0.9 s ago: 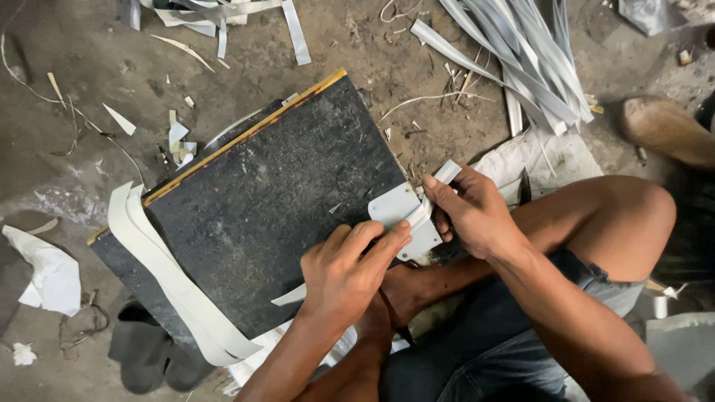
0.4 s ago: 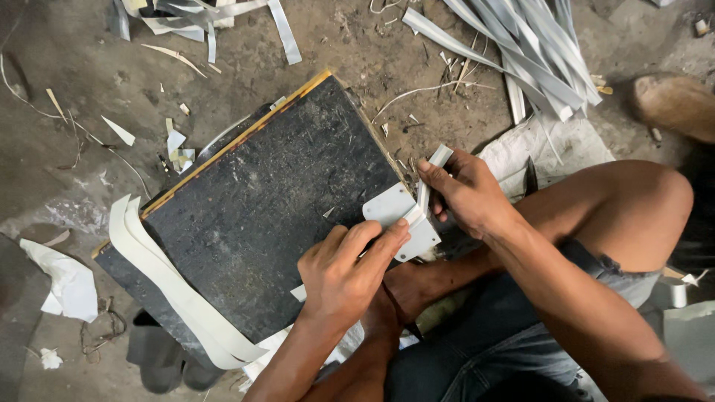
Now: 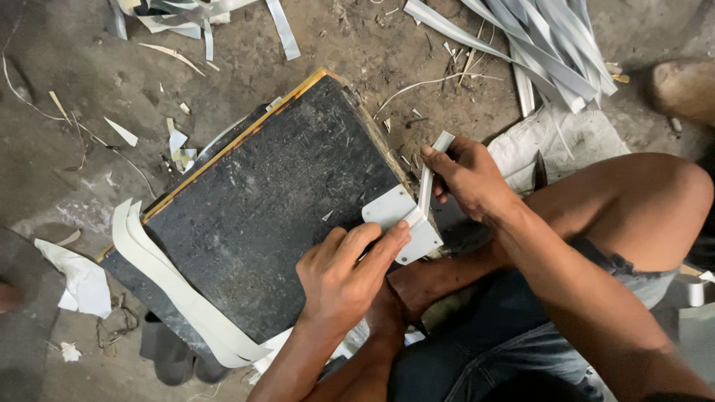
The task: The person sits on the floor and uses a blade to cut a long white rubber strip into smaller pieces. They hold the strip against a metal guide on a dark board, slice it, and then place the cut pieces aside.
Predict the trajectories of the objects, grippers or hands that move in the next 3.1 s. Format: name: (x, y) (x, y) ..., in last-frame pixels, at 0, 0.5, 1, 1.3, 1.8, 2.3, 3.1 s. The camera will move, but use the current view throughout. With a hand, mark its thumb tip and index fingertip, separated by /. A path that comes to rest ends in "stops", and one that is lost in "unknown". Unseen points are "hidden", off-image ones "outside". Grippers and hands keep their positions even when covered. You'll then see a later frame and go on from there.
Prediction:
narrow white-grey rubber strip: (422, 204) (425, 195) (440, 189) (460, 165) (504, 135) (552, 17) hidden
wide curved white rubber strip: (177, 289) (177, 289) (177, 289) (177, 289) (177, 289) (177, 289) (222, 316)
left hand: (405, 241)/(403, 220) (408, 240)/(407, 221) (411, 253)/(422, 239) (429, 247)/(437, 233) (444, 237)/(452, 207) (384, 229)/(378, 201) (182, 246)/(151, 232)
right hand: (423, 147)/(428, 165) (429, 134)/(431, 148) (454, 130)/(466, 145) (486, 110)/(502, 107) (551, 66)/(578, 65) (540, 92)/(560, 73) (596, 113)/(597, 86)

